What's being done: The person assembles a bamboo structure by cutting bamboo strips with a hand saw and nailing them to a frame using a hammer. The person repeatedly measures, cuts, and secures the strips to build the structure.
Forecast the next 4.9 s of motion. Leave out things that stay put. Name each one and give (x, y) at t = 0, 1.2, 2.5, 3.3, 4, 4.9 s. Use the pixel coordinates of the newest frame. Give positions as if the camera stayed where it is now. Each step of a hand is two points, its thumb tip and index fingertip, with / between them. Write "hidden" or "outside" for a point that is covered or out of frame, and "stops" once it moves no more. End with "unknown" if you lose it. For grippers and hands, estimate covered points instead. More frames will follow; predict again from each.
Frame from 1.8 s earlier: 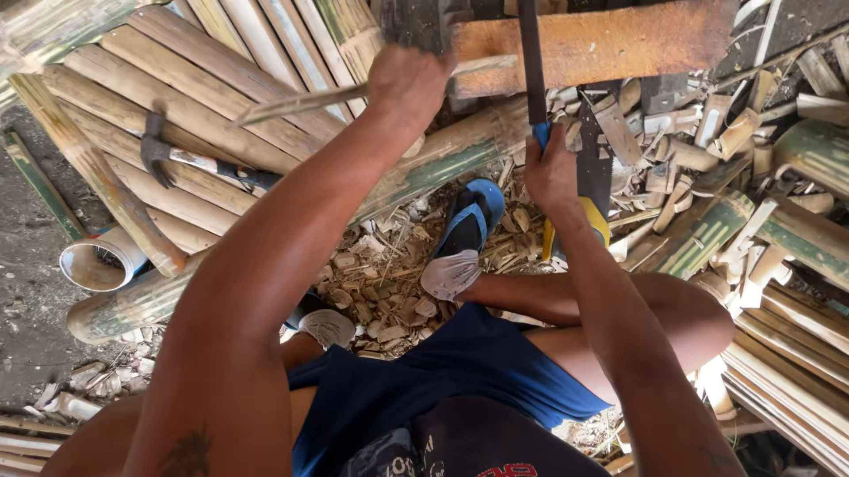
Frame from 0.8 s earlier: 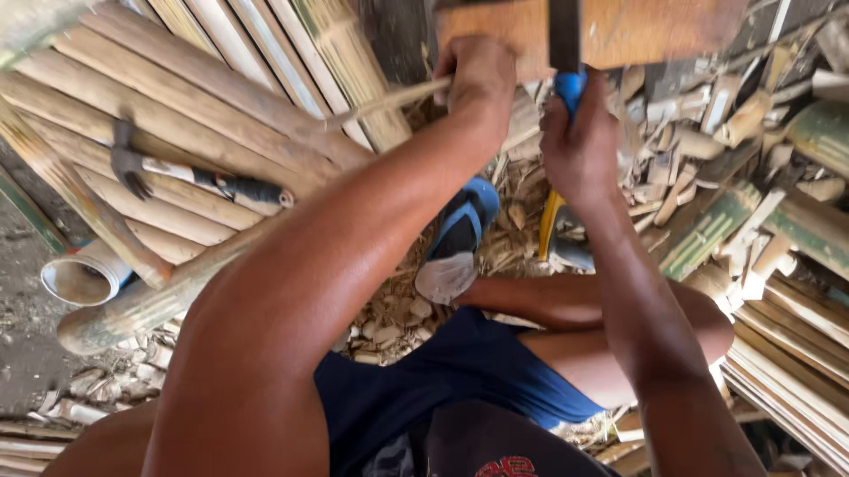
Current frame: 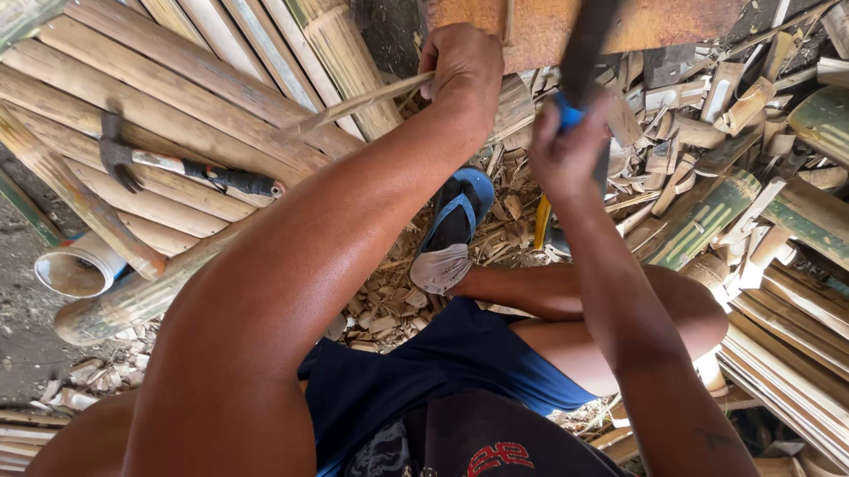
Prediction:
machete with blue handle: (588, 40) (489, 33) (599, 136) stops
green-streaked bamboo strip: (391, 90) hidden (357, 104) (363, 105) (361, 99) (331, 82)
right hand: (542, 101)/(566, 85) (505, 85)/(523, 68) (407, 156)/(415, 134) (414, 159)/(423, 137) (410, 156)/(421, 129) (371, 161)/(368, 133)

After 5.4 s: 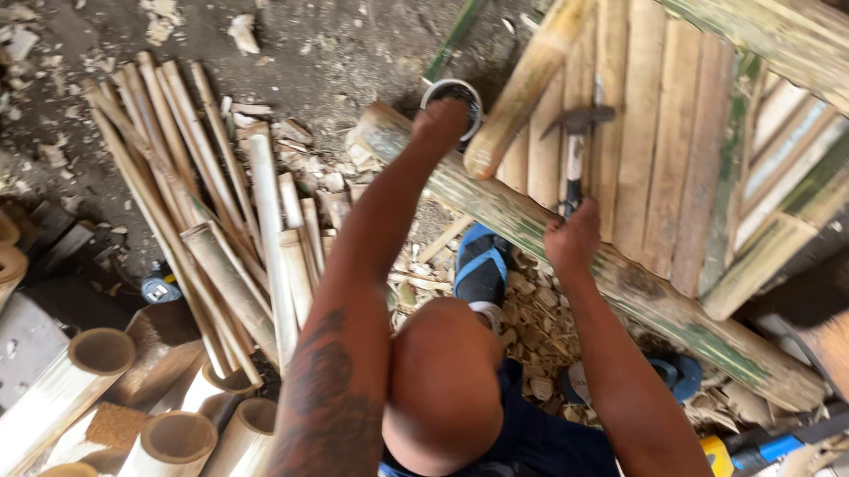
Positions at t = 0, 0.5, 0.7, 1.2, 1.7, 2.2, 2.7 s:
claw hammer: (574, 162) (584, 174) (617, 197) (790, 350) (793, 331) (756, 331) (748, 347)
left hand: (461, 115)/(461, 113) (453, 117)/(451, 108) (463, 95)/(468, 82) (675, 244)/(681, 242) (682, 259)/(687, 257) (668, 260)/(693, 258) (659, 240)/(729, 233)
right hand: (562, 218)/(589, 195) (574, 222)/(586, 213) (592, 238)/(600, 235) (708, 355)/(719, 354) (711, 354)/(726, 345) (687, 354)/(700, 352) (700, 350)/(716, 348)

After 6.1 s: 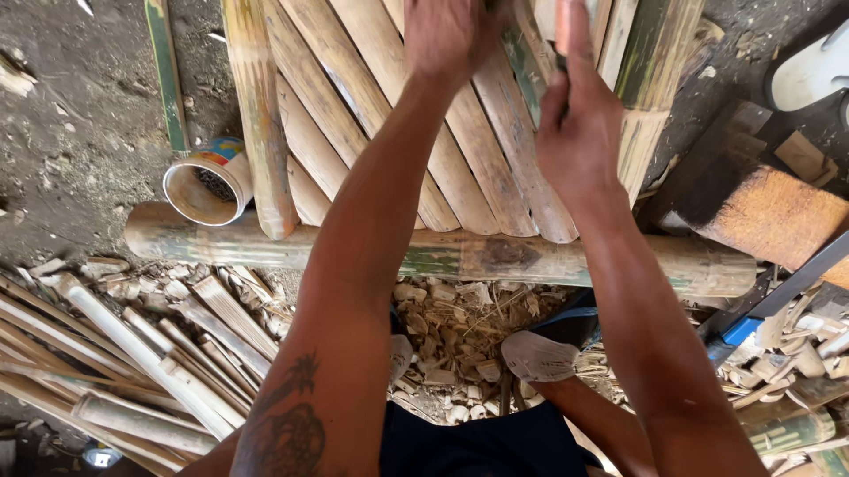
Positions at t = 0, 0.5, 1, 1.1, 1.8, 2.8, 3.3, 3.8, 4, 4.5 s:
claw hammer: (564, 27) (552, 25) (628, 33) (622, 102) (452, 295) (615, 380) stops
short tan bamboo strip: hidden hidden hidden hidden hidden (269, 321) (282, 355) (266, 355) (275, 348) (265, 332)
left hand: (501, 8)/outside (532, 22)/outside (508, 27)/outside (505, 47)/(531, 5) (350, 108)/(354, 95) (307, 343)/(278, 332) (240, 355)/(249, 339) (293, 376)/(269, 367) (309, 368)/(276, 362) (261, 331)/(264, 330)
right hand: (555, 74)/(582, 20) (562, 60)/(600, 10) (602, 82)/(623, 40) (601, 159)/(616, 126) (457, 276)/(451, 257) (310, 367)/(302, 347) (320, 351)/(312, 335) (311, 354)/(301, 338) (346, 339)/(335, 324) (431, 312)/(423, 290)

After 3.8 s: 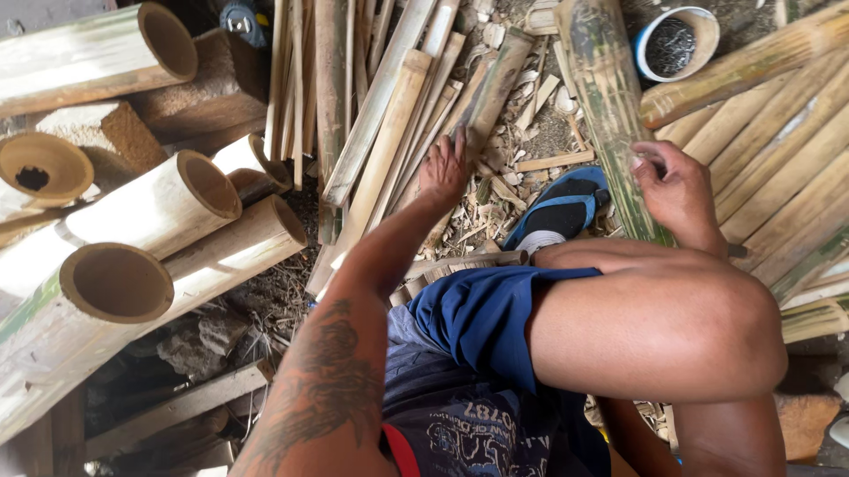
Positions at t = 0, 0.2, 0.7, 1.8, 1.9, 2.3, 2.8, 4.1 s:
machete with blue handle: (734, 453) (734, 453) (734, 453) (734, 453) (734, 453) (791, 402) (835, 422) (794, 357)
short tan bamboo strip: (475, 126) (476, 130) (473, 113) outside outside (805, 319) (808, 369) (809, 370)
left hand: (467, 160)/(457, 134) (471, 170)/(458, 138) (479, 109)/(467, 111) (819, 293)/(848, 287) (843, 291)/outside outside (783, 368)/(785, 352) (776, 362)/(787, 348)
right hand: (638, 163)/(639, 148) (673, 183)/(669, 168) (791, 228)/(794, 213) (800, 362)/outside (800, 359)/outside (777, 422)/(808, 446) outside (820, 425)/(831, 435)

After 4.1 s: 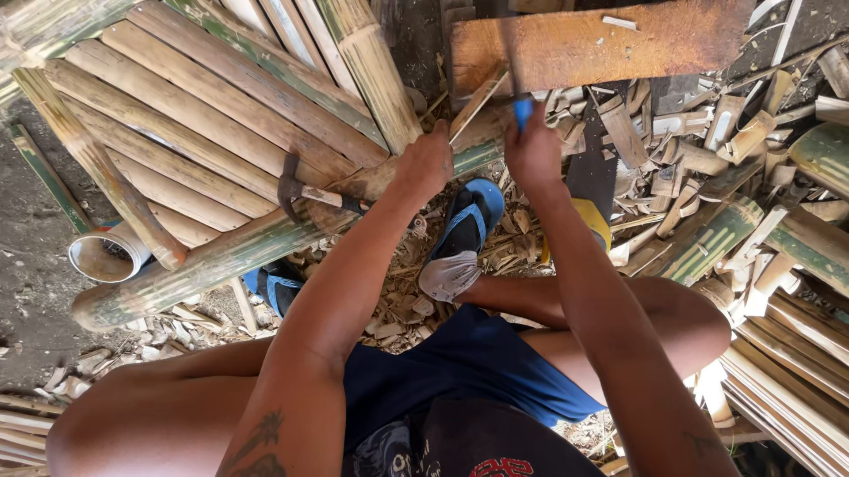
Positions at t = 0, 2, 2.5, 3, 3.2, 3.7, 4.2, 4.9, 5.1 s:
machete with blue handle: (512, 56) (467, 84) (466, 81) (448, 98) (426, 120) (422, 124) (442, 158) (546, 100) (544, 70)
short tan bamboo strip: (464, 117) (432, 112) (433, 106) (426, 102) (428, 105) (442, 110) (443, 99) (438, 66) (492, 94)
right hand: (521, 120)/(538, 106) (481, 144)/(493, 133) (480, 144)/(493, 133) (467, 185)/(486, 153) (454, 218)/(468, 189) (453, 222)/(464, 193) (469, 246)/(478, 224) (527, 202)/(543, 188) (528, 144)/(542, 136)

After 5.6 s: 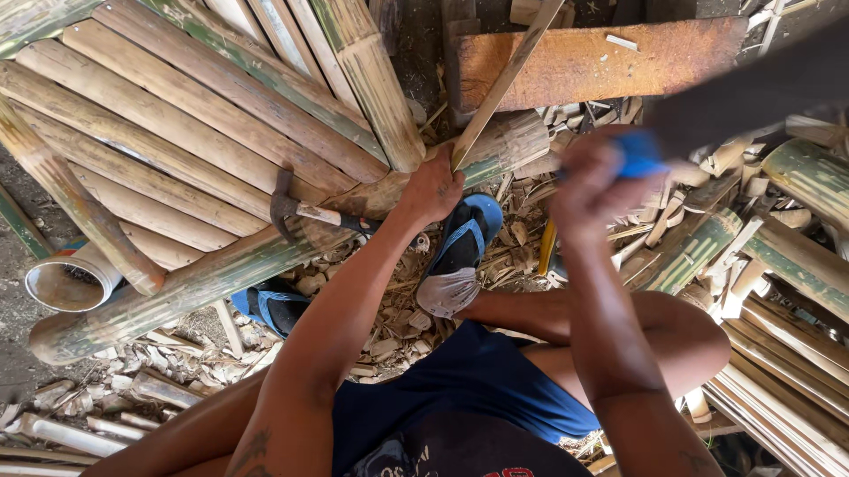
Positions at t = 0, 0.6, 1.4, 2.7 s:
machete with blue handle: (743, 95) (588, 2) (510, 26) (483, 31)
short tan bamboo strip: (501, 82) (513, 57) (452, 93) (410, 83)
left hand: (460, 172)/(453, 142) (470, 138)/(465, 110) (437, 121)/(422, 104) (431, 88)/(429, 80)
right hand: (608, 150)/(607, 142) (548, 74)/(576, 45) (521, 121)/(530, 110) (497, 91)/(514, 76)

